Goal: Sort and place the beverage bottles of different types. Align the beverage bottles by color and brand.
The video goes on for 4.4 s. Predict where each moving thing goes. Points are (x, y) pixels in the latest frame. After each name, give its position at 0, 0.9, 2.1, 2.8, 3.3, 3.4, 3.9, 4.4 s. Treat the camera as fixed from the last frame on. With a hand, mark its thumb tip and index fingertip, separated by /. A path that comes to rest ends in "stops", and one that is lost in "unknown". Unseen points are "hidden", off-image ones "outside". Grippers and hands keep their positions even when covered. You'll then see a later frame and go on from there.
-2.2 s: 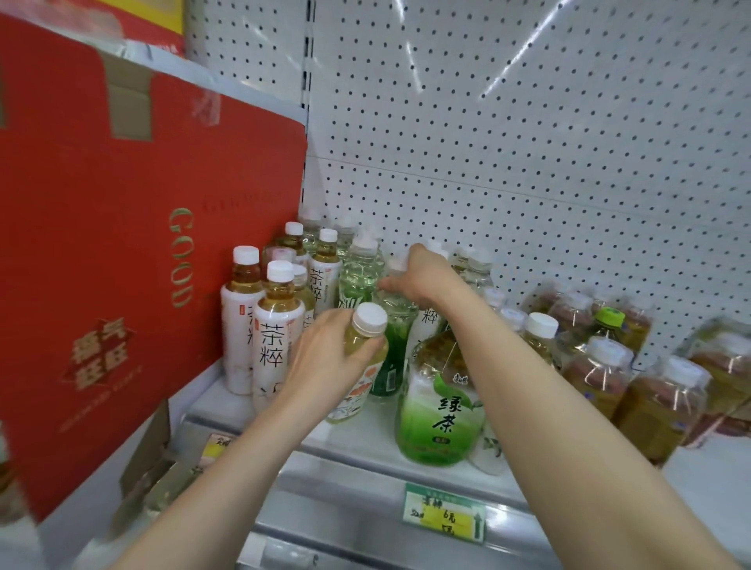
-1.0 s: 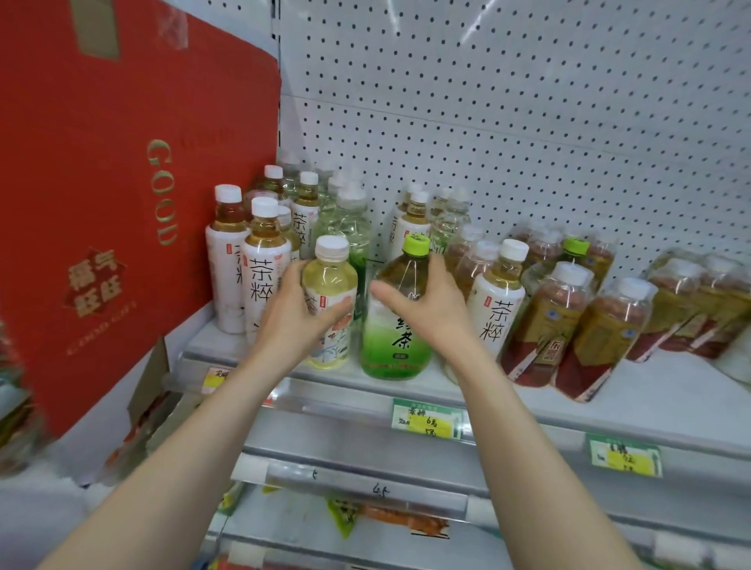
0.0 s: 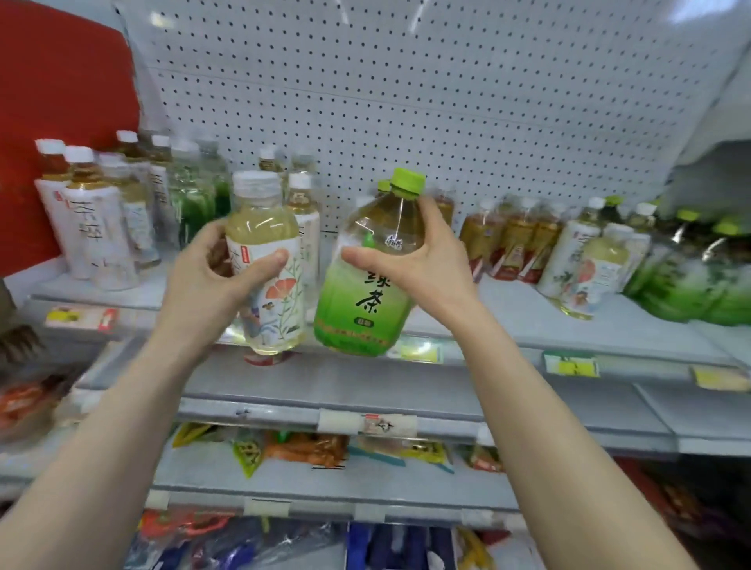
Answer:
yellow Tea π bottle with illustrated label: (265, 268) (575, 275) (629, 291) (641, 290) stops
large green tea bottle with green cap: (373, 270) (712, 291) (716, 267) stops
white-label tea bottle with flower print: (631, 244) (631, 244) (631, 244) (634, 227) (725, 135) (715, 130) (565, 249) (554, 250)
gold and red energy drink bottle: hidden (539, 228) (539, 228) (539, 228) (539, 228) (539, 228) (527, 225) (516, 223)
left hand: (289, 260)/(261, 225) (610, 274)/(590, 242) (653, 267)/(618, 244) (619, 256)/(606, 229) (594, 253)/(579, 229) (576, 254)/(559, 231) (495, 247)/(478, 217) (496, 211)/(481, 188)
right hand: (342, 250)/(400, 193) (689, 273)/(733, 243) (647, 249)/(654, 251) (621, 216)/(621, 202) (719, 87)/(727, 76) (709, 83)/(714, 75) (540, 213)/(547, 204) (525, 189)/(522, 178)

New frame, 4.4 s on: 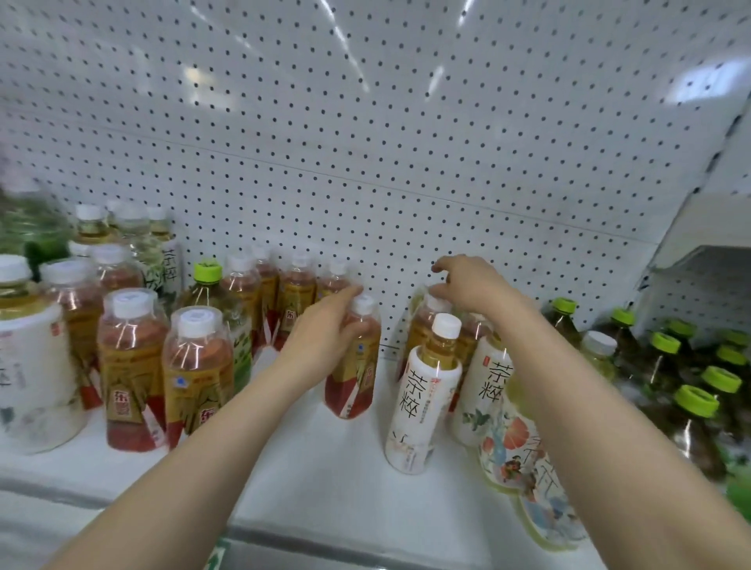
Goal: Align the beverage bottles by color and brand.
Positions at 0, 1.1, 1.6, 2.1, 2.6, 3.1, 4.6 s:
yellow Tea π bottle with illustrated label: (554, 499) (554, 499) (554, 499) (554, 499) (554, 499) (554, 499) (583, 477)
white-label tea bottle with flower print: (424, 397) (424, 397) (424, 397) (424, 397) (424, 397) (410, 394) (311, 392)
yellow Tea π bottle with illustrated label: (512, 441) (512, 441) (512, 441) (512, 441) (512, 441) (512, 441) (529, 424)
gold and red energy drink bottle: (353, 362) (287, 415) (289, 414) (280, 419) (293, 397) (293, 364) (293, 364)
gold and red energy drink bottle: (422, 329) (318, 305) (329, 304) (329, 304) (329, 304) (329, 304) hidden
gold and red energy drink bottle: (467, 347) hidden (468, 333) (335, 342) (324, 324) (324, 324) hidden
left hand: (370, 321)/(360, 283) (300, 367)/(296, 309) (316, 384)/(297, 317) (312, 382)/(288, 313) (321, 364)/(302, 303) (432, 398)/(405, 334) (556, 408)/(533, 364)
right hand: (428, 287)/(433, 270) (293, 274)/(298, 240) (459, 318)/(468, 305) (330, 298)/(349, 281) (396, 261)/(401, 236) (415, 319)/(417, 311) (578, 443)/(608, 387)

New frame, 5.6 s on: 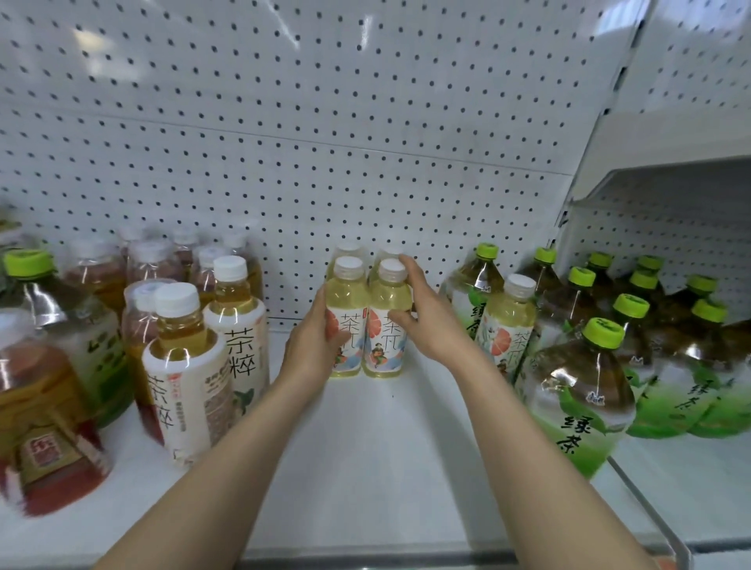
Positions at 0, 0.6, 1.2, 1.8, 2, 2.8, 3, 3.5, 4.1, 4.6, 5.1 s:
yellow Tea π bottle with illustrated label: (387, 320) (412, 301) stops
large green tea bottle with green cap: (577, 400) (577, 400) (589, 418) (497, 348) (489, 336) (491, 326) stops
white-label tea bottle with flower print: (190, 378) (190, 378) (190, 378) (190, 378) (190, 378) (190, 378) (190, 378) (190, 378) (193, 393) (258, 399) (303, 403)
white-label tea bottle with leaf print: (238, 335) (238, 335) (238, 335) (238, 335) (238, 335) (238, 335) (238, 335) (238, 335) (238, 335) (238, 335) (230, 370)
yellow Tea π bottle with illustrated label: (345, 317) (360, 309) (360, 309) (360, 309) (360, 309) (351, 322) (348, 318) (343, 309) stops
yellow Tea π bottle with illustrated label: (506, 329) (506, 329) (528, 338) (418, 372) (417, 372) (404, 358) (401, 358) (389, 340) stops
left hand: (346, 333)/(339, 283) (417, 354)/(403, 293) (523, 336)/(502, 294) (406, 357)/(392, 307) (408, 356)/(393, 307) (351, 363)/(340, 316) (353, 372)/(338, 318) (331, 418)/(323, 368) outside outside (258, 305)/(243, 276)
right hand: (391, 313)/(398, 255) (569, 333)/(617, 300) (563, 364)/(615, 314) (476, 319)/(544, 268) (476, 304)/(540, 264) (371, 330)/(412, 272) (370, 331)/(410, 273) (392, 297)/(402, 266) (114, 341)/(170, 285) (239, 348)/(261, 297) (285, 353)/(306, 328)

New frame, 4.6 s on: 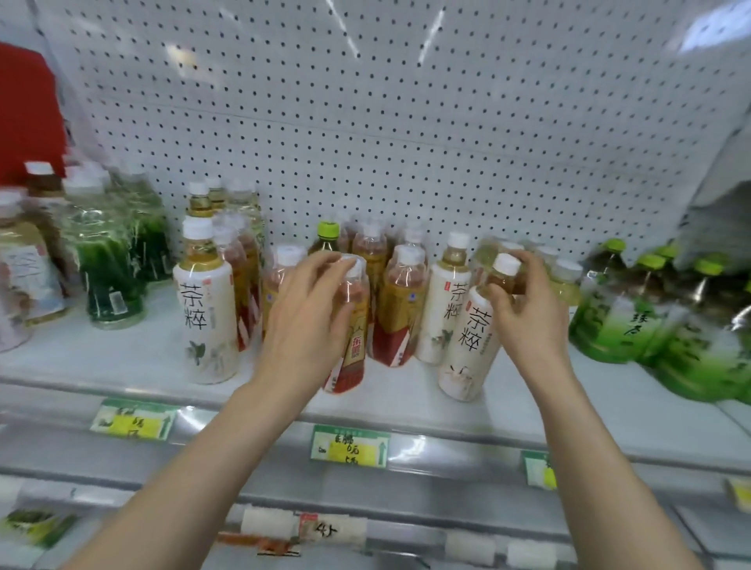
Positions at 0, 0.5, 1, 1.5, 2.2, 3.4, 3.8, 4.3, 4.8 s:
white-label tea bottle with flower print: (479, 331) (510, 336) (512, 309) (287, 339) (124, 280) (163, 213) stops
white-label tea bottle with leaf print: (445, 300) (451, 312) (420, 316) (107, 345) outside (148, 275) (139, 262) stops
yellow Tea π bottle with illustrated label: (26, 261) (26, 261) (26, 261) (26, 261) (26, 261) (26, 261) (26, 261) (12, 262) outside
left hand: (347, 305)/(347, 260) (484, 266)/(464, 247) (424, 245)/(415, 230) (62, 235)/(83, 230) outside (150, 232)/(141, 199) outside outside outside
right hand: (491, 289)/(506, 256) (520, 295)/(524, 282) (507, 269)/(532, 251) (253, 290)/(287, 251) (86, 254)/(125, 226) (170, 245)/(205, 214) (52, 222)/(47, 187) outside outside

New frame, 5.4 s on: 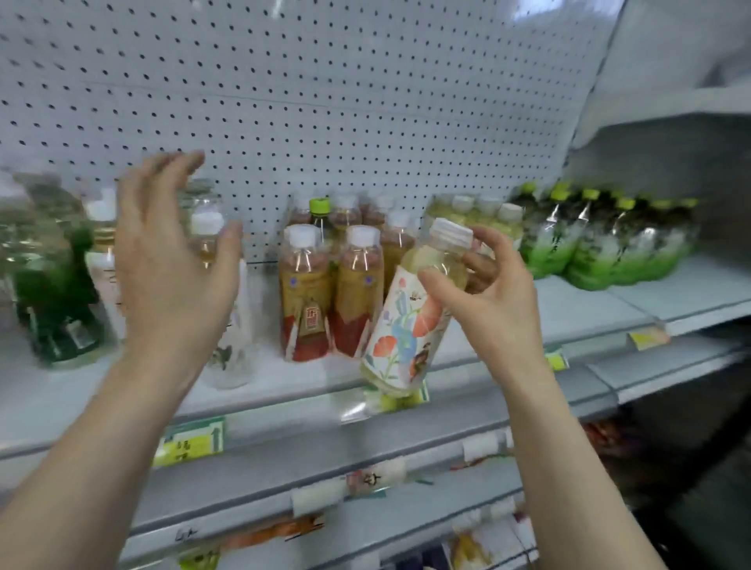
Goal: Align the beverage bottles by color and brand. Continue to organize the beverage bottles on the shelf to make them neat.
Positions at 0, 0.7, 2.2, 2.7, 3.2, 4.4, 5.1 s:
yellow Tea π bottle with illustrated label: (505, 226) (505, 226) (499, 251) (503, 241) stops
yellow Tea π bottle with illustrated label: (417, 311) (486, 269) (467, 251) (472, 216) stops
gold and red energy drink bottle: (394, 247) (394, 247) (394, 247) (394, 247) (397, 263) (409, 253) (395, 257)
gold and red energy drink bottle: (357, 291) (357, 291) (357, 291) (357, 291) (365, 294) (362, 292) (356, 262)
large green tea bottle with green cap: (320, 221) (320, 221) (320, 221) (320, 221) (320, 221) (456, 281) (478, 266)
left hand: (231, 221)/(195, 159) (497, 298)/(473, 262) (471, 274)/(454, 242) (469, 273)/(468, 245) (384, 262)/(361, 219) (376, 263)/(363, 221) (361, 257)/(357, 204)
right hand: (420, 272)/(460, 226) (515, 219)/(521, 205) (498, 226)/(500, 221) (515, 210)/(517, 191) (385, 231)/(396, 206) (457, 233)/(457, 236) (384, 234)/(391, 205)

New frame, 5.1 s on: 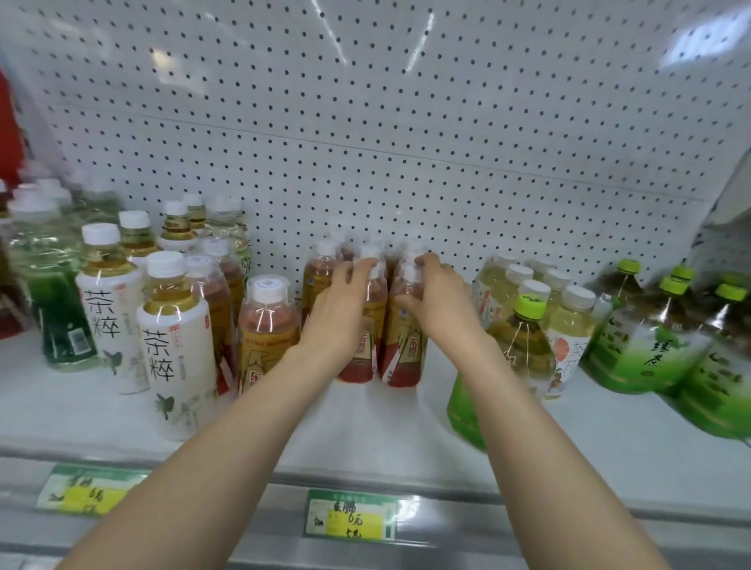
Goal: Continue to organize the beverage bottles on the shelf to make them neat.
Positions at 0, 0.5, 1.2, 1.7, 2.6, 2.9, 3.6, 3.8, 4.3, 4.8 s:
gold and red energy drink bottle: (268, 331) (274, 352) (312, 315) (317, 314) (322, 318) (322, 318) hidden hidden hidden hidden
large green tea bottle with green cap: (507, 370) (507, 370) (507, 370) (507, 370) (513, 382) (598, 395) (694, 376) (689, 371) (692, 366) (703, 370)
left hand: (366, 320)/(372, 259) (296, 320)/(251, 267) (326, 298)/(302, 268) (323, 311)/(295, 271) (320, 346)/(295, 296) (480, 363)/(482, 314) (734, 415)/(644, 336) (716, 408)/(644, 336) (718, 402)/(648, 339) (708, 406)/(663, 341)
right hand: (397, 299)/(416, 265) (397, 301)/(420, 266) (397, 299)/(416, 263) (395, 298)/(415, 261) (483, 354)/(521, 324) (572, 370)/(603, 342) outside outside outside outside

